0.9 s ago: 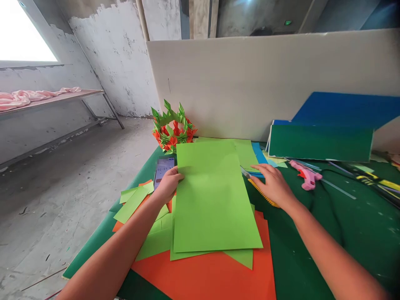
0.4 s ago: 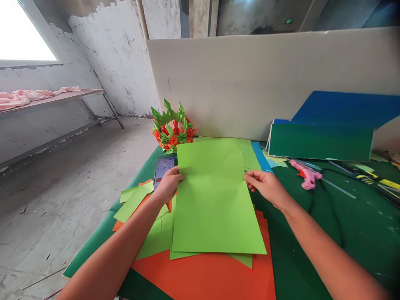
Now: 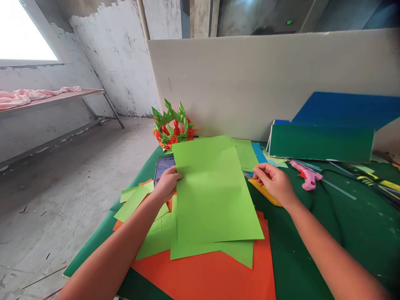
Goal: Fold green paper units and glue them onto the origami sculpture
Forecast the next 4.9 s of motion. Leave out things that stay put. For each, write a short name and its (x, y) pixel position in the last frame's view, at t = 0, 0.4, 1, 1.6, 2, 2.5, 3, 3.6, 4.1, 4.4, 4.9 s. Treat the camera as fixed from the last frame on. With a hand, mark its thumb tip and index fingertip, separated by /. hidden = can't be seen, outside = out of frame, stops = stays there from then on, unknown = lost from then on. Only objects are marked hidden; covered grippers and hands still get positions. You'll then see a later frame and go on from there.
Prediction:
light green paper sheet: (214, 188) (222, 200) (222, 174) (220, 180) (223, 186) (221, 194) (220, 198) (222, 199) stops
left hand: (187, 177)/(190, 166) (189, 181)/(194, 171) (193, 174)/(199, 174) (201, 178)/(202, 177) (211, 186)/(212, 182) (203, 177)/(200, 174) (201, 179)/(198, 166) (201, 184)/(198, 167) stops
right hand: (253, 170)/(251, 171) (245, 196)/(235, 184) (250, 175)/(250, 182) (254, 170)/(247, 163) (231, 186)/(229, 173) (227, 194)/(227, 178) (226, 197)/(225, 180) (227, 189)/(229, 175) stops

